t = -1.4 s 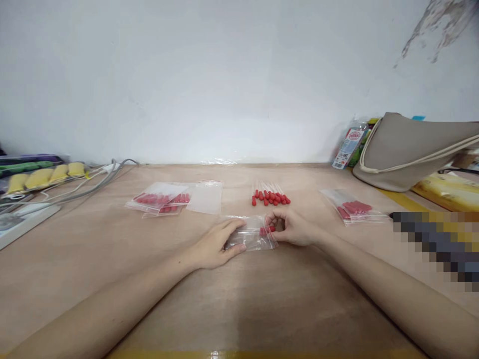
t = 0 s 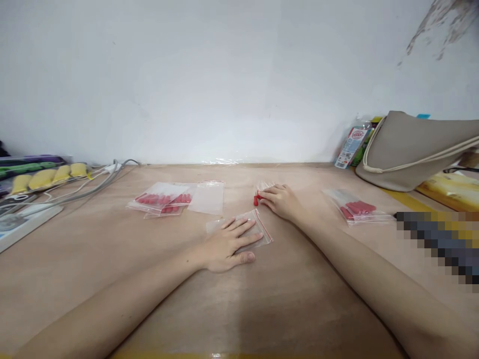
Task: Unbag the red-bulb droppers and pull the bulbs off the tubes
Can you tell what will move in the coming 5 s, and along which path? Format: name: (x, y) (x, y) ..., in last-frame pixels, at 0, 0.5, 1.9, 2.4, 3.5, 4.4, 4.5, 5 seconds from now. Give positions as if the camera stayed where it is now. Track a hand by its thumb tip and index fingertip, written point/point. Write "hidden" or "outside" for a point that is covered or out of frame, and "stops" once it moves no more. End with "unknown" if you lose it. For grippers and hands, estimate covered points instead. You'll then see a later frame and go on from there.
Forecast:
clear zip bag: (245, 230) (245, 230) (207, 197) stops
clear zip bag: (354, 203) (354, 203) (346, 202) (270, 197) (241, 240) (243, 239) (243, 239) (243, 230)
left hand: (254, 258)/(264, 235) (243, 233)/(249, 230) (215, 198)/(211, 193) (222, 199)/(229, 203) (257, 226)/(270, 222) (260, 223)/(263, 228) (260, 223)/(262, 227) (254, 212)/(258, 214)
right hand: (263, 199)/(258, 197) (278, 224)/(272, 215) (342, 202)/(346, 204) (296, 207)/(284, 204) (274, 242)/(270, 242) (268, 231)/(266, 232) (268, 231)/(265, 232) (271, 231)/(271, 233)

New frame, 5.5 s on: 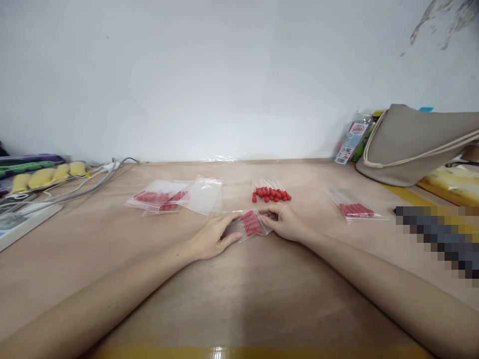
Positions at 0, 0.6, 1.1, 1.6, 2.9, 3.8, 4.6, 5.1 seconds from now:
bunch of red-bulb droppers: hidden (252, 223) (261, 220) (271, 220) (293, 188) (295, 192) stops
bunch of red-bulb droppers: hidden hidden hidden (253, 231) (253, 231) (253, 231) (253, 230) (265, 219)
right hand: (261, 217)/(254, 217) (259, 234)/(255, 219) (266, 230)/(260, 219) (274, 222)/(275, 214) (294, 192)/(291, 190) (290, 196)/(293, 189) (260, 240)/(259, 232) (267, 227)/(269, 219)

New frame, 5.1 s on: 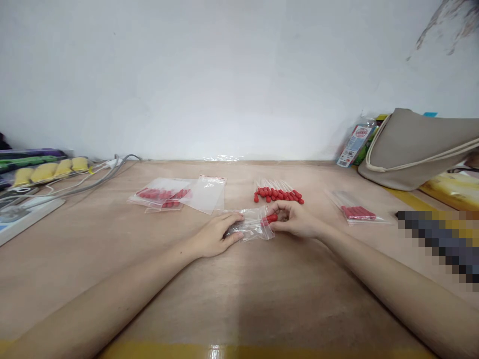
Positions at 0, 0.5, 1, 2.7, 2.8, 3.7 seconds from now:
clear zip bag: (247, 225) (248, 223) (249, 222) (213, 188) stops
clear zip bag: (356, 208) (356, 208) (356, 208) hidden (355, 208) (251, 241)
bunch of red-bulb droppers: (267, 219) (300, 194) (294, 193) (294, 193) hidden hidden
left hand: (243, 235)/(247, 219) (242, 236)/(247, 223) (251, 254)/(260, 217) (206, 189)/(210, 190) (210, 193)/(208, 193) (236, 232)/(241, 227)
right hand: (269, 227)/(270, 219) (310, 185)/(304, 183) (297, 194)/(288, 189) unknown

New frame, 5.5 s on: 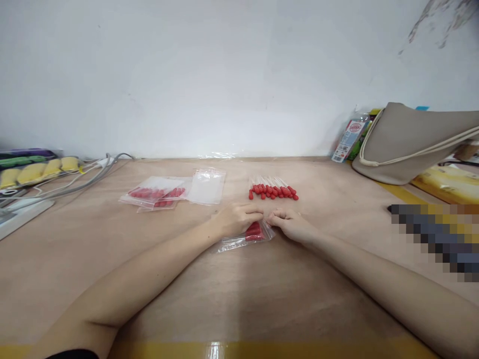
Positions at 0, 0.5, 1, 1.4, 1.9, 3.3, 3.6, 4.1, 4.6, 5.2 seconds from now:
clear zip bag: (246, 236) (244, 237) (241, 229) (246, 228) stops
bunch of red-bulb droppers: hidden hidden hidden hidden (251, 218) (296, 169) (247, 182) (246, 192) stops
left hand: (259, 217)/(264, 220) (259, 218)/(262, 222) (253, 210)/(260, 212) (244, 232)/(252, 209) (236, 237)/(243, 213) (237, 236)/(243, 217) (237, 236)/(244, 216) (237, 237)/(243, 217) (238, 238)/(243, 217) (237, 232)/(244, 217)
right hand: (266, 218)/(268, 227) (268, 223)/(264, 227) (271, 230)/(268, 232) (260, 224)/(256, 226) (258, 232)/(252, 220) (302, 168)/(297, 165) (247, 184)/(243, 183) (240, 200)/(242, 195) (269, 220)/(268, 221) (259, 234)/(253, 227)

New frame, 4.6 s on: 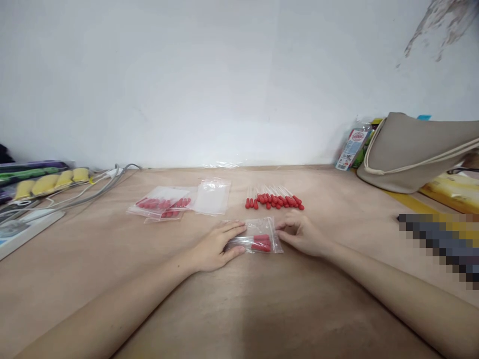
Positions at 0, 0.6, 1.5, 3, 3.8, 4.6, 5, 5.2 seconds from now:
clear zip bag: (255, 236) (252, 237) (252, 235) (247, 234) (242, 246) (211, 196) stops
bunch of red-bulb droppers: (257, 242) (256, 239) (264, 234) (278, 191) (281, 197) hidden hidden hidden
left hand: (245, 249)/(249, 227) (244, 244)/(250, 228) (245, 247)/(249, 225) (248, 256)/(256, 234) (232, 232)/(233, 223) (198, 192)/(198, 187) (176, 198)/(166, 206) (169, 193)/(164, 201)
right hand: (276, 230)/(275, 232) (267, 246)/(260, 238) (268, 245)/(262, 234) (282, 188)/(271, 183) (254, 255)/(250, 241) unknown

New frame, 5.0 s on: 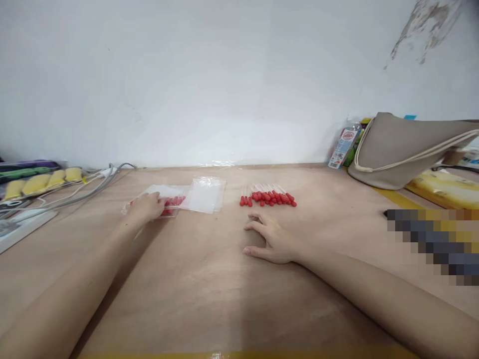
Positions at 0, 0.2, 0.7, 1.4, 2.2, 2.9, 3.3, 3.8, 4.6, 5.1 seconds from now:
clear zip bag of red-bulb droppers: (150, 199) (147, 199) (255, 230) (254, 237) (258, 237) (260, 249) (256, 244) (257, 242) (259, 236) (259, 235)
left hand: (171, 197)/(161, 205) (164, 192)/(159, 199) (253, 236)/(257, 233) (237, 230)/(231, 232) (249, 237)/(243, 225) (250, 237)/(251, 230) (241, 229)/(240, 224) (241, 234)/(251, 234) (250, 240)/(258, 230) (250, 240)/(259, 233)
right hand: (248, 253)/(245, 230) (248, 252)/(245, 230) (272, 208)/(269, 212) (265, 235)/(258, 222) (266, 253)/(253, 228) (249, 232)/(244, 234) (255, 229)/(247, 233) (272, 252)/(269, 240) (270, 243)/(268, 235) (272, 239)/(270, 229)

